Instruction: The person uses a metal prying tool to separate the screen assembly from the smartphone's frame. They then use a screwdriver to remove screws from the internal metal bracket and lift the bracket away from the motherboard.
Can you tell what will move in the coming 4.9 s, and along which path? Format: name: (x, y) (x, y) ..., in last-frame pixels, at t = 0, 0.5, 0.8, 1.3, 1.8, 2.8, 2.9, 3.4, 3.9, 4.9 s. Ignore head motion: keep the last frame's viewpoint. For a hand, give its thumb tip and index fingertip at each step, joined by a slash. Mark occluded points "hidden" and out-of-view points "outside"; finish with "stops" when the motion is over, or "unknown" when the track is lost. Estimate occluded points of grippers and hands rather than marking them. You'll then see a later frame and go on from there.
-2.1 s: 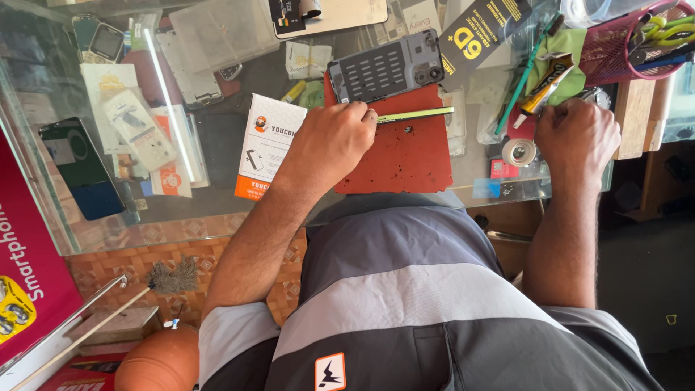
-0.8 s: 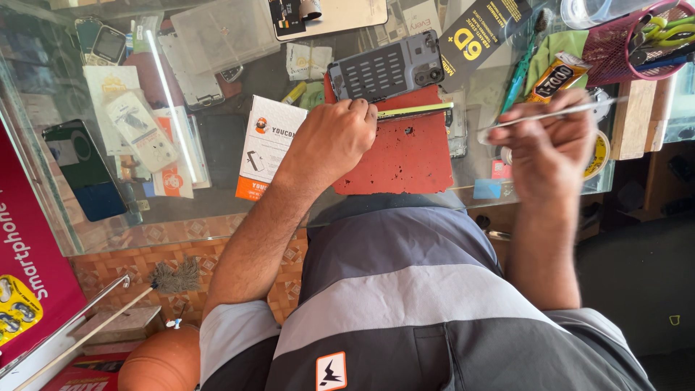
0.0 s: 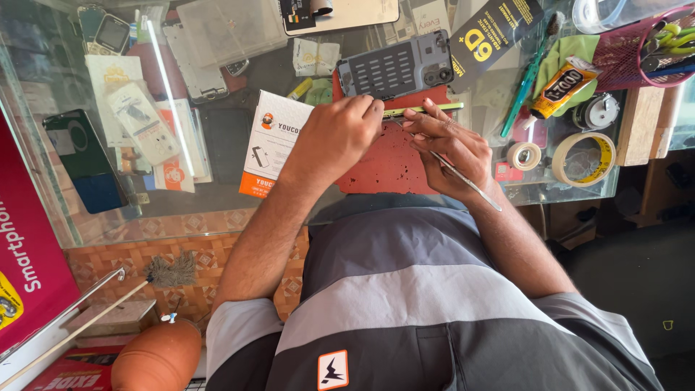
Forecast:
green-framed smartphone: (400, 112) (401, 109) (401, 108) (401, 104) (401, 102) (402, 99) stops
thin metal pry tool: (456, 174) (458, 162) (455, 163) (447, 170) (452, 162) (442, 170) (442, 170) (454, 149) (450, 152) hidden
left hand: (374, 121)/(373, 106) (378, 113)/(370, 115) (377, 109)/(368, 112) (380, 105)/(370, 108) (373, 102)/(363, 112) (368, 99)/(368, 99) (369, 98)/(367, 98) (367, 97)/(367, 95) (367, 96)/(366, 97) (360, 101)/(354, 96)
right hand: (415, 133)/(421, 140) (417, 127)/(421, 132) (417, 126)/(418, 131) (415, 120)/(413, 133) (418, 118)/(419, 128) (411, 117)/(414, 126) (413, 118)/(415, 129) (419, 115)/(418, 117) (415, 118)/(414, 118) (444, 119)/(453, 108)

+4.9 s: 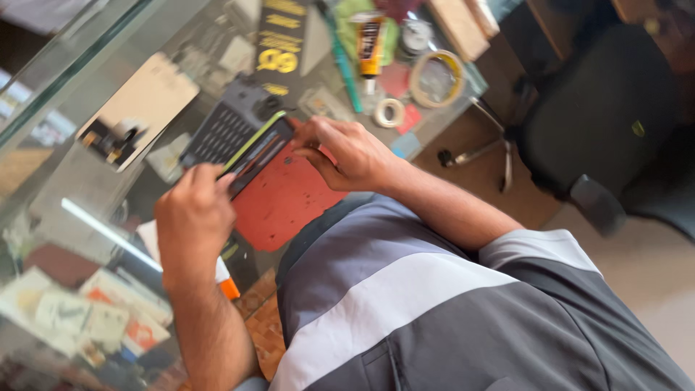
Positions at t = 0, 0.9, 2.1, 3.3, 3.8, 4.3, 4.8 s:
green-framed smartphone: (252, 155) (284, 131) (286, 145) (283, 149) (290, 148) (293, 145) (294, 143)
left hand: (228, 175)/(220, 175) (265, 152)/(258, 139) (274, 161)/(266, 152) (276, 165)/(266, 149) (275, 161)/(277, 147) (286, 156)/(275, 144) (280, 159)/(281, 144)
right hand: (301, 153)/(299, 142) (411, 87)/(415, 66) outside/(541, 7) (307, 142)/(292, 134) (303, 144)/(293, 143) (317, 137)/(297, 129) (316, 139)/(296, 134)

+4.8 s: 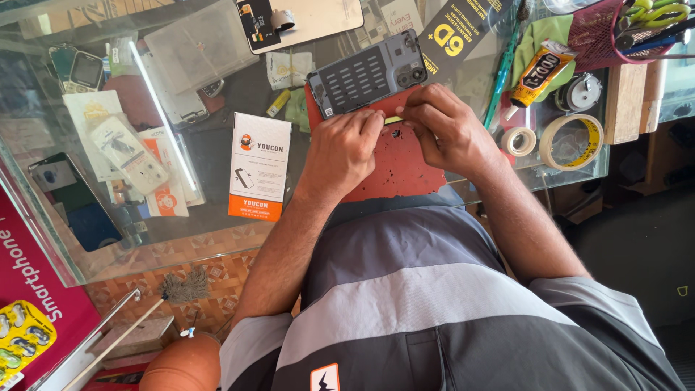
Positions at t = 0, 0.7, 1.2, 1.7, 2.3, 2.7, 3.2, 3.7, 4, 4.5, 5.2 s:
green-framed smartphone: (391, 119) (371, 123) (350, 132) (350, 153) (352, 153) (372, 166) (390, 162) (389, 179) (365, 158) (379, 158) (388, 154)
left hand: (367, 128)/(377, 115) (351, 135)/(360, 115) (329, 142)/(333, 124) (343, 163)/(337, 144) (342, 162)/(337, 150) (361, 216)/(369, 206) (384, 245)/(381, 235) (368, 217)/(375, 152) (373, 178)/(358, 139) (383, 185)/(366, 149) (390, 188)/(370, 151)
right hand: (413, 125)/(400, 112) (397, 129)/(388, 118) (375, 135)/(365, 121) (374, 152)/(369, 141) (377, 153)/(377, 143) (397, 158)/(408, 166) (411, 175)/(427, 179) (403, 181)/(412, 186) (430, 159)/(433, 105) (421, 175)/(414, 168) (422, 166)/(418, 159)

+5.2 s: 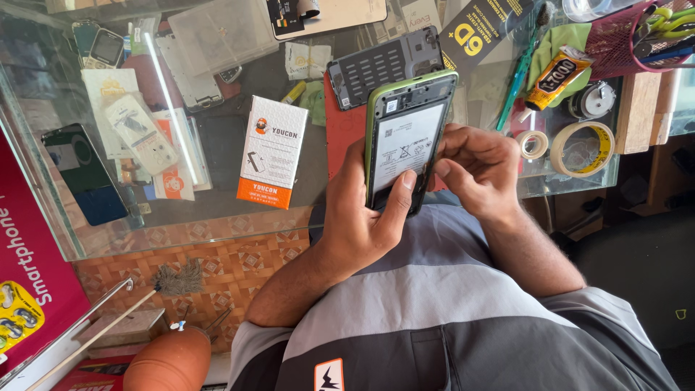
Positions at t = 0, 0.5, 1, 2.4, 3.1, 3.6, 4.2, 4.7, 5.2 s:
green-framed smartphone: (406, 144) (421, 142) (414, 140) (403, 147) (367, 121) (373, 126) (430, 141) (445, 148) (434, 136)
left hand: (408, 177)/(391, 139) (419, 178)/(399, 145) (416, 173)/(398, 144) (413, 173)/(399, 140) (272, 128)/(337, 109) (403, 139)/(342, 88) (454, 160)/(420, 108) (463, 170)/(449, 117) (461, 161)/(436, 106)
right hand: (438, 160)/(434, 153) (439, 153)/(445, 148) (437, 153)/(441, 148) (443, 156)/(447, 167) (398, 139)/(397, 122) (423, 151)/(409, 119) (461, 163)/(444, 133) (479, 173)/(461, 145) (472, 154)/(455, 125)

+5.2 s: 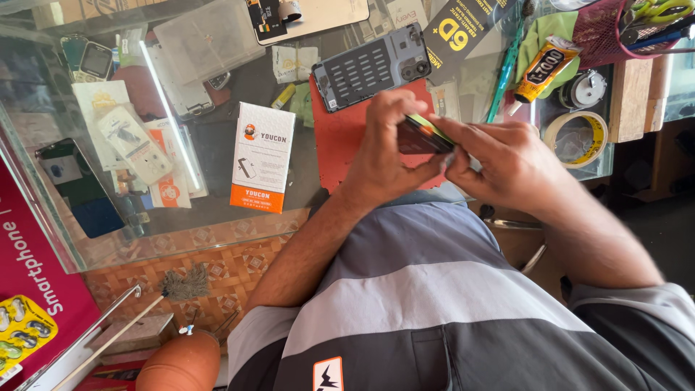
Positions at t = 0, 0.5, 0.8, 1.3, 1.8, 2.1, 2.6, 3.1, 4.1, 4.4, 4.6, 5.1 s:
green-framed smartphone: (421, 135) (362, 115) (359, 114) (333, 121) (331, 126) (329, 124) (343, 117) (350, 99) (343, 111) (339, 120) (339, 116) (342, 121)
yellow T-7000 glue tube: (545, 67) (545, 67) (545, 67) (545, 67) (545, 67) (545, 67) (545, 67) (545, 67) (555, 54) (545, 74) stops
left hand: (450, 158)/(420, 104) (391, 126)/(344, 70) (386, 122)/(340, 77) (328, 124)/(290, 81) (323, 141)/(282, 82) (320, 131)/(283, 84) (344, 122)/(301, 86) (371, 98)/(320, 72) (332, 112)/(288, 93) (322, 120)/(282, 105) (319, 110)/(280, 96) (317, 113)/(285, 102)
right hand: (460, 150)/(441, 122) (387, 121)/(369, 96) (377, 117)/(362, 95) (375, 145)/(360, 115) (361, 154)/(365, 140) (355, 161)/(357, 130) (363, 132)/(365, 113) (385, 102)/(388, 94) (504, 70)/(521, 73) (641, 58)/(642, 59) (685, 55)/(679, 53) unknown

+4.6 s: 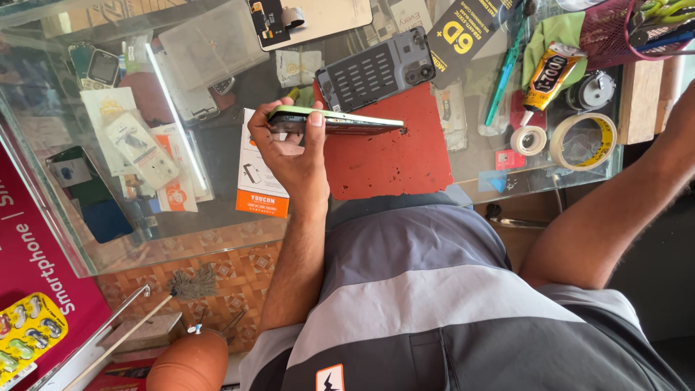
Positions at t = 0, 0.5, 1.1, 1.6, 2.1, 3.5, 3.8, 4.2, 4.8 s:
green-framed smartphone: (339, 121) (342, 125) (347, 127) (352, 125) stops
thin metal pry tool: hidden hidden (477, 149) (430, 177) (430, 166) (429, 176) (412, 190) (417, 209) (414, 156)
left hand: (319, 115)/(279, 103) (317, 118)/(285, 107) (325, 118)/(306, 119) (345, 111)/(316, 115) (350, 114)/(320, 116) (348, 112)/(320, 116) (352, 111)/(324, 118) (347, 120)/(319, 121) (325, 126)/(310, 109)

